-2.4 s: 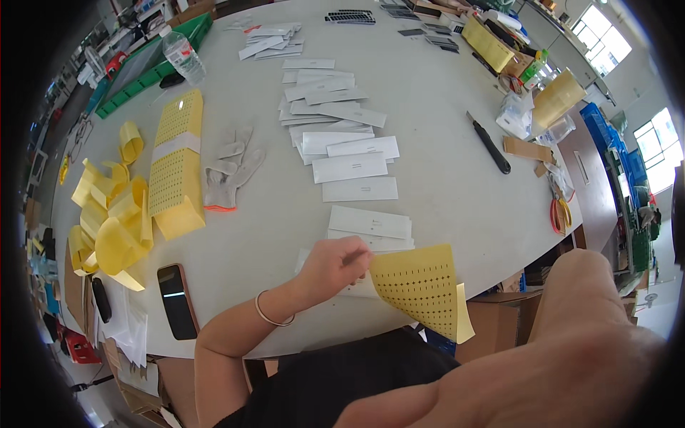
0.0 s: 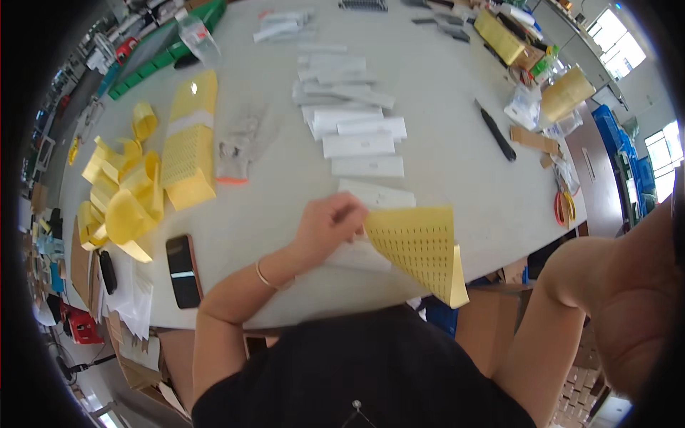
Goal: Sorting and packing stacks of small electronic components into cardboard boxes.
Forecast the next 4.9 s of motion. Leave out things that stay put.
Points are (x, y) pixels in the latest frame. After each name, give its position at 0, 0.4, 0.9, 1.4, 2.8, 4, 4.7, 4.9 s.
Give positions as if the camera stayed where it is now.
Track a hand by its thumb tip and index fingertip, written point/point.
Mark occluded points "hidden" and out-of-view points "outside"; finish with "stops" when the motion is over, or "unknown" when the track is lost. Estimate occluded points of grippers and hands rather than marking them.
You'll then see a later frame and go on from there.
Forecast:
yellow sticker sheet: (420, 246) (415, 226) (376, 87) (298, 154) (291, 157) (296, 160) (292, 155) (291, 156)
flat white packet: (367, 167) (367, 167) (367, 167) (367, 167) (367, 167) (367, 167) (367, 167) (348, 146)
left hand: (360, 209)/(361, 218) (357, 193)/(358, 201) (334, 190)/(339, 175) (345, 180)/(356, 175) (342, 174)/(352, 175) (344, 174)/(352, 195) (342, 172)/(349, 194) (340, 171)/(346, 192)
right hand: (662, 242)/(672, 213) (445, 189)/(442, 164) (490, 92)/(489, 80) (366, 179)/(365, 171) (380, 165)/(379, 163) (379, 193)/(376, 178) (381, 140)/(383, 140) (373, 137)/(373, 137)

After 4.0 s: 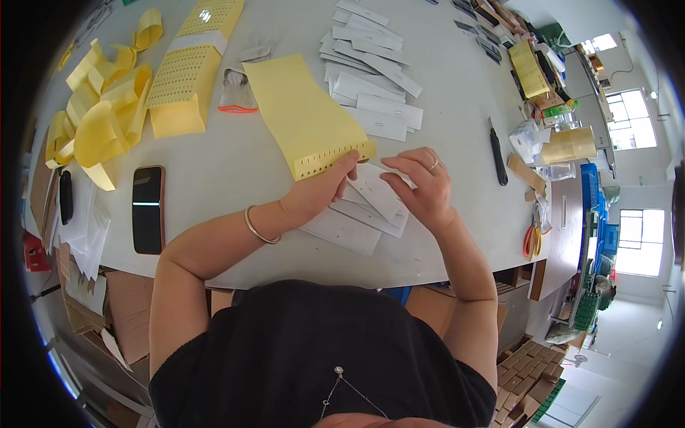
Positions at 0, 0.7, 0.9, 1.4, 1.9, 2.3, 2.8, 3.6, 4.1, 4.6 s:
yellow sticker sheet: (306, 118) (302, 111) (301, 111) (300, 111) (300, 111) (304, 118) (300, 112) (295, 112) (296, 112) (290, 110)
flat white packet: (379, 126) (379, 126) (371, 123) (370, 124) (370, 183) stops
flat white packet: (390, 110) (390, 110) (390, 110) (390, 110) (390, 110) (390, 110) (384, 112) (386, 132) (381, 141) (375, 151)
left hand: (354, 149)/(354, 172) (350, 146)/(350, 170) (349, 144)/(348, 168) (348, 142)/(349, 166) (347, 140)/(356, 161) (357, 150)/(354, 178) (347, 142)/(358, 158) (345, 138)/(358, 152) (343, 137)/(348, 171) (340, 128)/(354, 145)
right hand: (382, 179)/(386, 164) (395, 125)/(398, 127) (387, 119)/(388, 119) (384, 138)/(383, 117) (375, 169)/(378, 156) (373, 156)/(374, 153) (408, 108)/(410, 108) (400, 148)/(404, 127) (358, 153)/(358, 147) (389, 118)/(391, 118)

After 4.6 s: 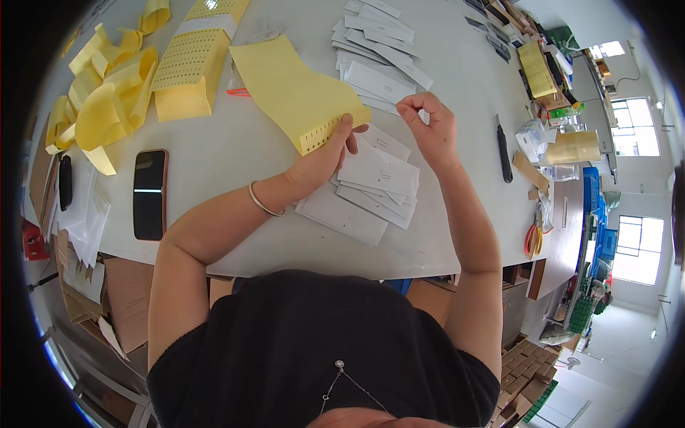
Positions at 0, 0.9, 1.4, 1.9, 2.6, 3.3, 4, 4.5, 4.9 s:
yellow sticker sheet: (300, 96) (293, 93) (295, 94) (322, 99) (303, 94) (291, 95) (302, 100) (296, 96) (309, 105)
black utility knife: (503, 151) (503, 151) (503, 151) (503, 151) (498, 142) (395, 194) (481, 142) (460, 162) (470, 169)
flat white packet: (380, 170) (380, 170) (373, 171) (383, 181) (391, 149) (377, 135) (386, 148) (378, 146) (388, 162)
left hand: (350, 117)/(363, 134) (342, 109)/(349, 137) (348, 115)/(351, 145) (368, 144)/(369, 139) (355, 127)/(356, 133) (349, 128)/(352, 141) (357, 134)/(365, 149) (350, 131)/(354, 141) (358, 142)/(362, 150)
right hand: (399, 108)/(401, 108) (389, 95)/(392, 95) (387, 186)/(381, 154) (393, 188)/(386, 167) (492, 157)/(506, 151) (401, 214)/(401, 181) (473, 153)/(487, 132) (456, 177)/(468, 159) (429, 168)/(440, 146)

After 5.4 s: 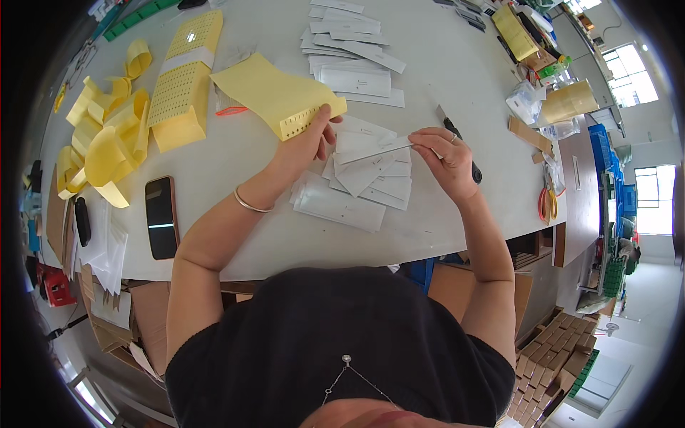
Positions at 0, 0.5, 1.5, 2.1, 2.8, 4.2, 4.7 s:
yellow sticker sheet: (278, 96) (289, 98) (294, 90) (293, 92) (276, 88) (275, 86) (256, 87)
flat white packet: (376, 152) (360, 171) stops
left hand: (326, 106)/(339, 124) (332, 112)/(341, 143) (323, 120)/(327, 131) (332, 127)/(335, 133) (318, 113)/(322, 123) (315, 111)/(320, 120) (292, 101)/(304, 114)
right hand: (415, 148)/(413, 139) (401, 147)/(400, 136) (366, 115)/(368, 101) (348, 127)/(346, 123) (380, 67)/(383, 67) (387, 96)/(385, 67) (381, 105)/(378, 77)

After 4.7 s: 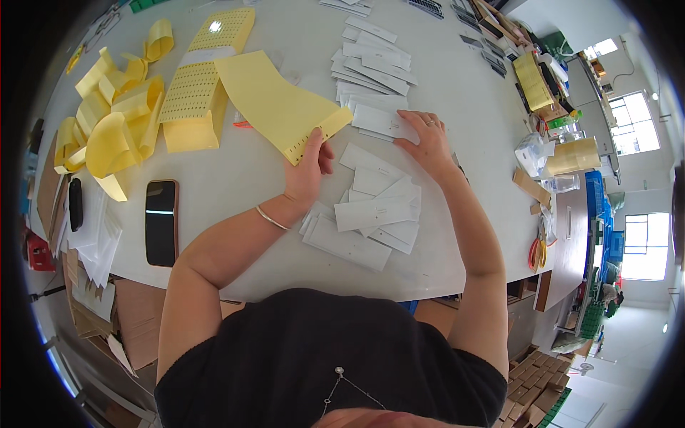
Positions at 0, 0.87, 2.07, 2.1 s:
yellow sticker sheet: (280, 105) (281, 105) (307, 107) (307, 108)
flat white packet: (384, 122) (378, 128) (375, 177) (373, 177)
left hand: (315, 127)/(325, 143) (316, 126)/(327, 141) (334, 134)/(343, 138) (336, 136)/(344, 139)
right hand: (399, 142)/(401, 114) (397, 144)/(396, 121) (371, 185)/(371, 174) (366, 173)/(367, 160)

